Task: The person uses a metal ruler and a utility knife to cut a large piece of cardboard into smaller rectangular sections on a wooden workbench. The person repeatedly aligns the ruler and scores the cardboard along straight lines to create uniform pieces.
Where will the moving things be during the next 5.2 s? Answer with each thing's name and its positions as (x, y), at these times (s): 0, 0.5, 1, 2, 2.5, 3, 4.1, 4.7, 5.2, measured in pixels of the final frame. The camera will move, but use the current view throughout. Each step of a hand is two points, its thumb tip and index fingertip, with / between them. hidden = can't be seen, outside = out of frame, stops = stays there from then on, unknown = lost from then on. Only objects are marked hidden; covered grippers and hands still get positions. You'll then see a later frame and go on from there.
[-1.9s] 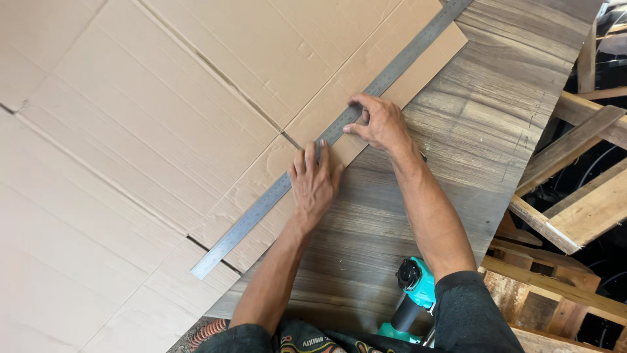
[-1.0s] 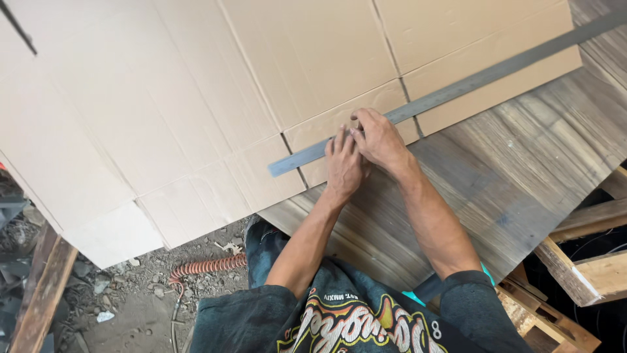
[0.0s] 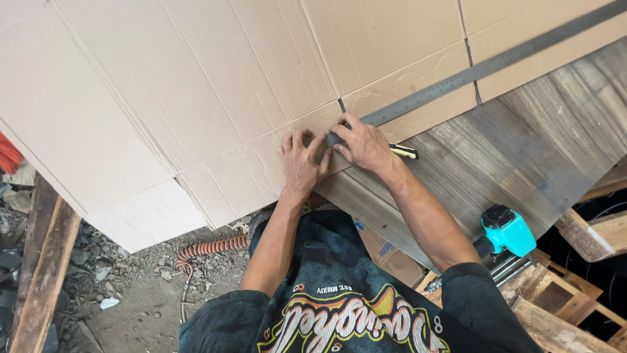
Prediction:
long steel ruler: (476, 73) (475, 73) (476, 73) (475, 75) (456, 83) (456, 83) (480, 71) stops
yellow and black utility knife: (403, 151) (403, 151) (403, 151) (403, 151) (386, 141) (436, 113) (486, 82) stops
left hand: (330, 151)/(324, 137) (329, 153)/(321, 136) (328, 153)/(320, 136) (320, 160)/(320, 139) (412, 162)/(402, 135) (482, 111)/(477, 111) (498, 68)/(495, 70) (497, 68)/(495, 68) (494, 68)/(490, 72)
right hand: (335, 147)/(332, 131) (334, 148)/(332, 134) (335, 148)/(333, 135) (335, 149)/(331, 134) (398, 130)/(398, 114) (475, 108)/(469, 99) (519, 60)/(527, 41) stops

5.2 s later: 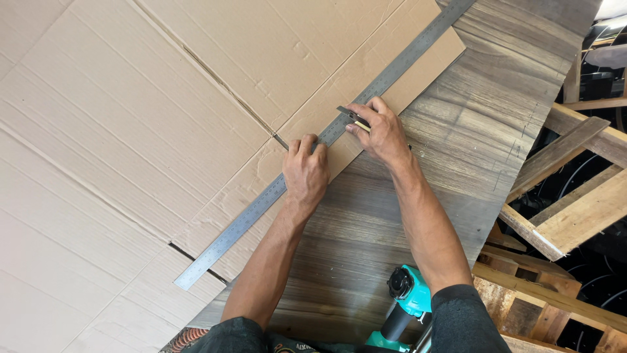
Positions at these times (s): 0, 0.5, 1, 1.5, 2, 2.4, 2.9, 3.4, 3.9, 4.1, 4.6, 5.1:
long steel ruler: (331, 134) (333, 134) (331, 134) (338, 128) (299, 166) (283, 181) (280, 182) (280, 183) (290, 173) (289, 170) (289, 169) (294, 166)
yellow and black utility knife: (360, 123) (361, 121) (360, 120) (291, 185) (211, 263) (211, 265) (213, 261) (210, 261) (216, 257) (206, 256) (214, 240) (212, 240)
left hand: (322, 149)/(322, 152) (322, 149)/(323, 153) (327, 170)/(322, 153) (260, 229)/(244, 216) (184, 295)/(160, 289) (182, 295)/(166, 288) (182, 295)/(168, 287) (185, 302)/(182, 292) (224, 300)/(198, 278) (232, 296)/(198, 274) stops
right hand: (347, 126)/(346, 108) (348, 126)/(347, 106) (349, 126)/(348, 106) (276, 191)/(260, 173) (197, 281)/(183, 269) (198, 281)/(188, 270) (199, 277)/(192, 268) (194, 283)/(183, 268) (181, 279)/(172, 269) (169, 288)/(168, 279) (183, 270)/(185, 265) (181, 271)/(185, 267)

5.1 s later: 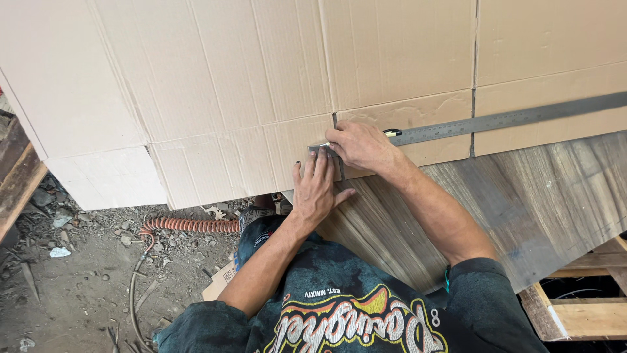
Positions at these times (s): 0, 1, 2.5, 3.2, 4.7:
long steel ruler: (472, 126) (474, 126) (489, 123) (494, 122) (505, 120)
yellow and black utility knife: (366, 138) (386, 136) (415, 131) (436, 128) (465, 123)
left hand: (355, 193)/(329, 158) (356, 195)/(332, 155) (375, 208)/(353, 150) (382, 204)/(356, 155) (410, 197)/(397, 144)
right hand: (332, 144)/(336, 143) (350, 143)/(355, 143) (379, 138)/(382, 138) (402, 135)/(403, 135) (428, 128)/(429, 129)

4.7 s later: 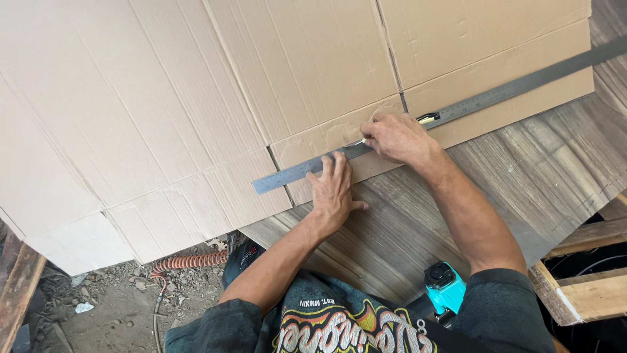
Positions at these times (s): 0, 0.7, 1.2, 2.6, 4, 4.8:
long steel ruler: (441, 117) (459, 108) (477, 101) (499, 91) (440, 115) (445, 114)
yellow and black utility knife: (402, 128) (416, 122) (435, 115) (461, 105) (486, 97) (494, 94)
left hand: (367, 210)/(344, 159) (377, 208)/(352, 158) (389, 205)/(365, 154) (417, 184)/(390, 139) (438, 174)/(414, 124) (444, 170)/(426, 123)
right hand: (367, 140)/(369, 140) (381, 133)/(383, 133) (397, 127)/(397, 127) (421, 116)/(419, 117) (446, 106)/(444, 107) (453, 106)/(452, 105)

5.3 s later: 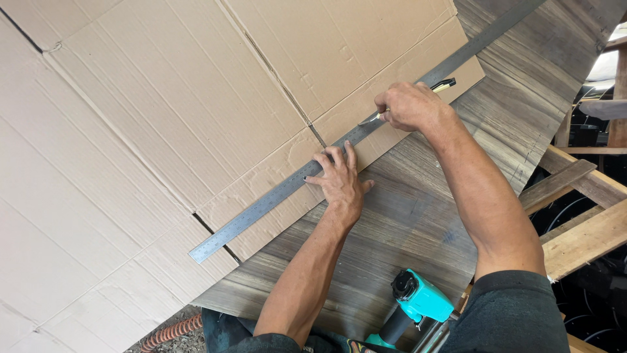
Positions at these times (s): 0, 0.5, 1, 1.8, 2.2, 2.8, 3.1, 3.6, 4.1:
long steel ruler: (366, 127) (365, 127) (365, 131) (381, 133) (369, 149) (322, 192) (305, 213) (293, 229) (297, 220)
yellow and black utility knife: (416, 99) (415, 93) (387, 116) (352, 160) (305, 199) (274, 239) (268, 244) (270, 258) (265, 267)
left hand: (372, 185)/(347, 146) (370, 186)/(346, 146) (364, 188)/(347, 153) (293, 216)/(286, 197) (256, 244)/(243, 232) (219, 275)/(206, 267) (201, 291)/(175, 266) (206, 309)/(177, 262) (214, 292)/(199, 281)
right hand: (382, 116)/(382, 114) (381, 112)/(380, 113) (382, 122)/(379, 106) (338, 166)/(353, 141) (299, 202)/(297, 185) (245, 251)/(252, 228) (237, 261)/(249, 239) (245, 278)/(247, 248) (231, 280)/(237, 254)

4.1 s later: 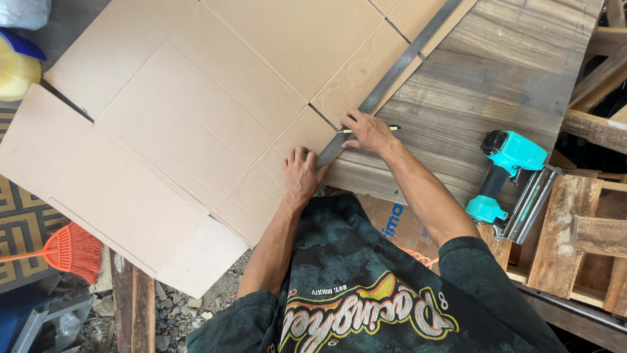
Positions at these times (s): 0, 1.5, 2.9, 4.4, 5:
long steel ruler: (390, 78) (423, 22) stops
yellow and black utility knife: (368, 129) (389, 87) (444, 20) (443, 9) (441, 7)
left hand: (327, 170)/(314, 162) (329, 140)/(312, 137) (384, 72)/(376, 66) (387, 68)/(380, 60) (412, 43)/(407, 29)
right hand: (342, 148)/(344, 124) (363, 99)/(361, 82) (435, 18)/(436, 5) (432, 21)/outside (430, 20)/outside

